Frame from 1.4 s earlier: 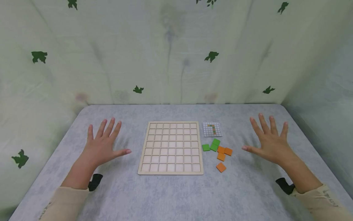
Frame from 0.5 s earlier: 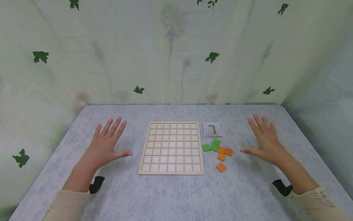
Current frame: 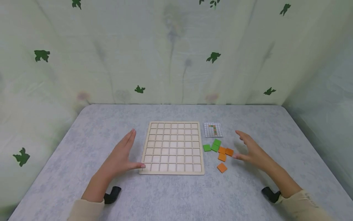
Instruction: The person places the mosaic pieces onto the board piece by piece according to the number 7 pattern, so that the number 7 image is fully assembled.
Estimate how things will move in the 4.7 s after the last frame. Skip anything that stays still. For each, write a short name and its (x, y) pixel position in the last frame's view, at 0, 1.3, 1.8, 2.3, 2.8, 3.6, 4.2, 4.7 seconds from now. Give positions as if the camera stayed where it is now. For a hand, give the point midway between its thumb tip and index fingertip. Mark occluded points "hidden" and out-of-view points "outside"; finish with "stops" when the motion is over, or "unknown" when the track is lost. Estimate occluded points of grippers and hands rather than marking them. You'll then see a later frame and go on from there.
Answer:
orange square tile: (229, 152) (213, 134) (182, 122) (170, 129) stops
left hand: (135, 148) (144, 160) stops
right hand: (229, 143) (207, 135) (178, 122) (164, 128) (163, 131) (199, 128) (212, 141) (211, 141)

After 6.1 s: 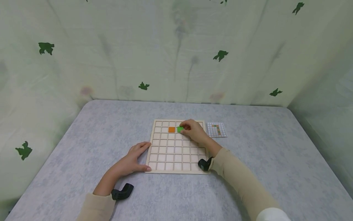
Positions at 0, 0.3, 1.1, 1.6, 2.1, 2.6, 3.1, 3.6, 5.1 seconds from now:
orange square tile: (226, 152) (226, 152) (226, 152) (226, 152) (227, 151) (226, 147) (204, 128) (187, 126) (186, 130)
right hand: (175, 129) (173, 129) (193, 126) (215, 143) (220, 150) (219, 147) (199, 128) (182, 125) (200, 134)

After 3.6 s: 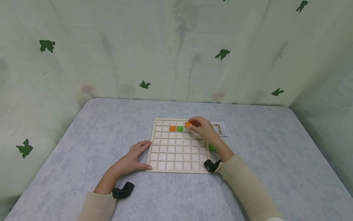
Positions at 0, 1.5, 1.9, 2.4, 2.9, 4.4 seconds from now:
green square tile: (212, 148) (212, 148) (213, 147) (213, 143) (195, 127) (187, 135)
right hand: (183, 125) (201, 134) (205, 146) (206, 143) (190, 128) (197, 131)

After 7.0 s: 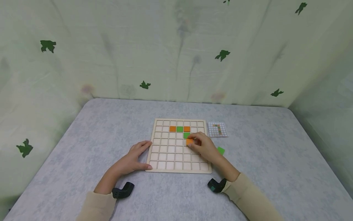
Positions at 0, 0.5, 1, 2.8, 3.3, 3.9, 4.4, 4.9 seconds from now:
green square tile: (221, 150) (221, 150) hidden (197, 142) (188, 149) stops
right hand: (182, 141) (180, 142) (188, 136) (191, 143) (182, 148) (184, 147) (209, 153) (218, 169)

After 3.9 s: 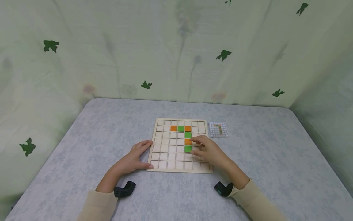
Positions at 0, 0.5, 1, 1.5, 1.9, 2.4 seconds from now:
orange square tile: (226, 169) (226, 169) (227, 168) (222, 161) (203, 152) (190, 157)
right hand: (185, 146) (210, 152) (219, 168) (215, 162) (196, 153) (184, 156)

